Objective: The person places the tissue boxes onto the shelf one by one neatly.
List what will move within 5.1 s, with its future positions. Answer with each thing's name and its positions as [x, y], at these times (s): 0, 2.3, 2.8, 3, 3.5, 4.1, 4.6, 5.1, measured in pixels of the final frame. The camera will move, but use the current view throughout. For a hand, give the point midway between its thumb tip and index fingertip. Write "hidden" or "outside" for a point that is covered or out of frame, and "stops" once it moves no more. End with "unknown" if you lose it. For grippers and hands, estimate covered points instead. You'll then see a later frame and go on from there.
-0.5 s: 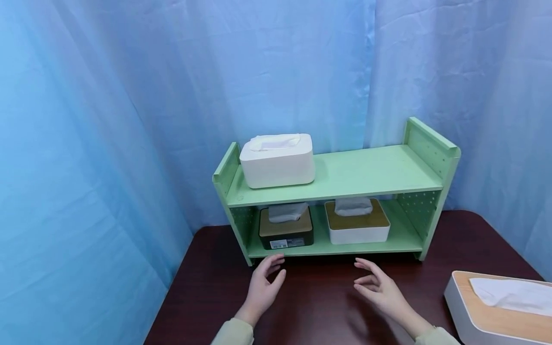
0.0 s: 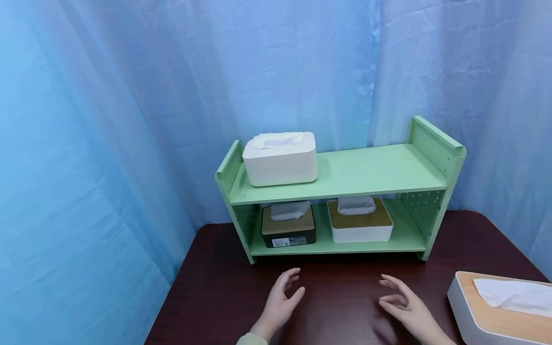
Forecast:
large white tissue box with light wooden lid: [512, 309] [512, 309] [482, 304] [474, 303] [440, 301] [415, 297] [399, 297] [385, 297]
left hand: [308, 275] [372, 274] [380, 281] [383, 284] [389, 290] [387, 294] [373, 296] [359, 297]

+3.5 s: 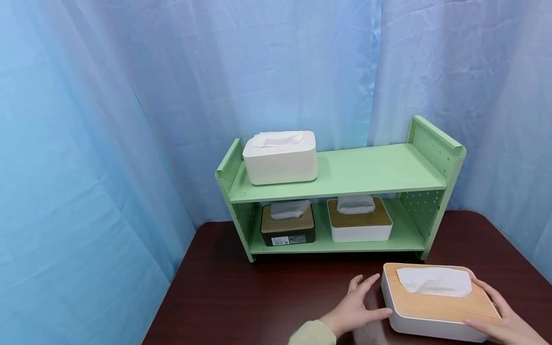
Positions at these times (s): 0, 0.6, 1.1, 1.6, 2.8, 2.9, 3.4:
large white tissue box with light wooden lid: [438, 300] [414, 297] [397, 296] [383, 296] [372, 296] [371, 297] [368, 272]
left hand: [388, 289] [386, 293] [372, 295] [357, 296] [346, 297] [346, 298] [340, 282]
right hand: [471, 288] [445, 284] [430, 286] [413, 288] [400, 287] [400, 288] [400, 272]

